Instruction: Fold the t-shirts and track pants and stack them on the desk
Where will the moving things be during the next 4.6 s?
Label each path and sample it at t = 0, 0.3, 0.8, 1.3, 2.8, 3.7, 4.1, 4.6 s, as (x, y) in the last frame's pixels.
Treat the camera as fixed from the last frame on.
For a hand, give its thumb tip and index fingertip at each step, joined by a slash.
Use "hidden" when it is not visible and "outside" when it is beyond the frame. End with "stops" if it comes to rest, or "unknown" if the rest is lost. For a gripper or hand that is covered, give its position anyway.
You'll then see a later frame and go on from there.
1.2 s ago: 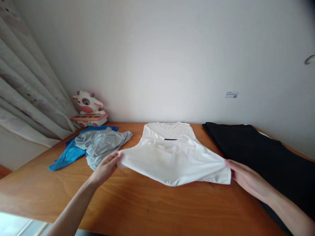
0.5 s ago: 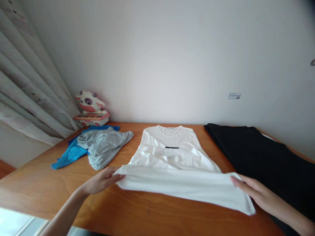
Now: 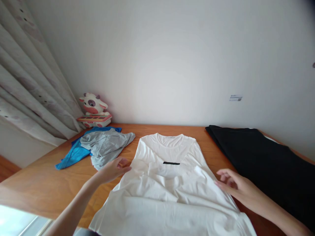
white t-shirt: (170, 185) (170, 185) (171, 185) (172, 185) (175, 178) (172, 168) (173, 172) (170, 170)
left hand: (131, 169)/(127, 165) (134, 170)/(137, 160) (139, 167)/(138, 164) (137, 163)/(136, 161) (123, 151)/(123, 150) (141, 130)/(141, 127) (150, 136)/(152, 130) (167, 144)/(166, 139)
right hand: (216, 181)/(218, 178) (205, 170)/(201, 164) (206, 172)/(209, 174) (212, 166)/(214, 170) (227, 169)/(224, 165) (204, 135)/(200, 130) (195, 136)/(195, 132) (175, 145)/(175, 140)

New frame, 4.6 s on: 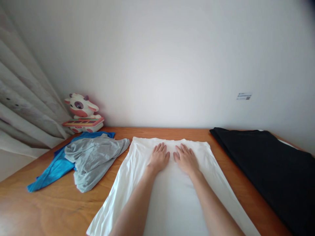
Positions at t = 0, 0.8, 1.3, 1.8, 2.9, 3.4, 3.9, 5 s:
white t-shirt: (172, 184) (171, 188) (167, 178) (178, 185) outside (312, 193) outside (254, 157)
left hand: (168, 153)/(166, 146) (142, 147)/(137, 144) (143, 147)/(140, 146) unknown
right hand: (177, 154)/(177, 147) (197, 151)/(202, 144) (200, 153)/(201, 148) (215, 174)/(213, 169) outside outside outside (182, 160)/(181, 155)

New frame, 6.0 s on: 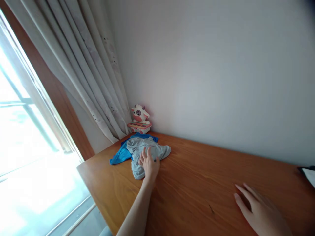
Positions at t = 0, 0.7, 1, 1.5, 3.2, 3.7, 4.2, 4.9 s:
gray t-shirt: (147, 151) (152, 152) (193, 174) (217, 184) (252, 207) (241, 206) (248, 206) (224, 189)
blue t-shirt: (123, 153) (123, 153) (154, 173) (162, 171) (150, 158) stops
left hand: (156, 158)/(151, 148) (155, 156)/(161, 157) (211, 202)/(224, 206) (201, 190)/(191, 161) (194, 179)/(194, 172) (177, 166)/(177, 162) outside/(221, 202) (196, 181)/(200, 180)
right hand: (238, 196)/(235, 187) (238, 194)/(236, 186) (223, 199)/(223, 176) (244, 187)/(229, 182) (272, 195)/(268, 191) (284, 199)/(274, 195) unknown

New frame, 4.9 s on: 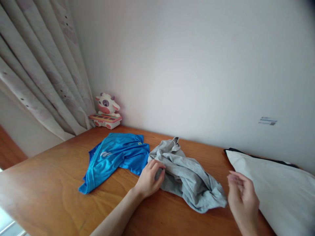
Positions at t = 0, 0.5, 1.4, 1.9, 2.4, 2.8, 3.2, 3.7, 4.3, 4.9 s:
gray t-shirt: (183, 174) (170, 178) (167, 177) (173, 190) (171, 190) (175, 193) (174, 193) (181, 173) (180, 175) (178, 190)
left hand: (162, 172)/(165, 170) (171, 180)/(170, 169) (161, 169)/(159, 167) (172, 188)/(170, 189) (163, 164)/(162, 171) (176, 197)/(170, 171) (172, 175)/(170, 174) (147, 151)/(146, 151) (151, 155)/(145, 151) (168, 183)/(167, 163)
right hand: (228, 179)/(227, 174) (186, 200)/(181, 191) (180, 198)/(177, 186) (202, 180)/(205, 172) (199, 181)/(199, 179) (188, 186)/(190, 193) (191, 183)/(193, 192) (236, 180)/(234, 180) (212, 179)/(219, 174) (163, 231)/(162, 212)

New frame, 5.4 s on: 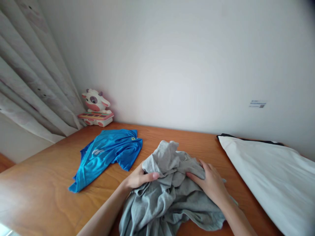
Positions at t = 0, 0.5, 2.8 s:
gray t-shirt: (170, 190) (171, 188) (194, 199)
left hand: (159, 174)/(163, 165) (146, 158)/(139, 153) (167, 185)/(167, 189)
right hand: (190, 171)/(197, 161) (207, 169)/(213, 169) (271, 223)/(272, 224)

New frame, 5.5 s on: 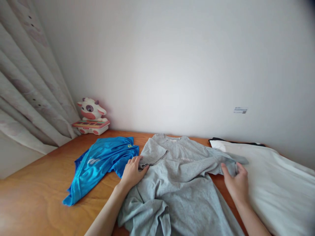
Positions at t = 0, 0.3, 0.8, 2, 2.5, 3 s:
left hand: (147, 165)/(144, 158) (147, 164)/(148, 163) unknown
right hand: (224, 163)/(233, 160) (213, 167)/(214, 166) (220, 166)/(226, 163) (217, 170)/(217, 166) (207, 173)/(210, 165) (205, 187)/(214, 191)

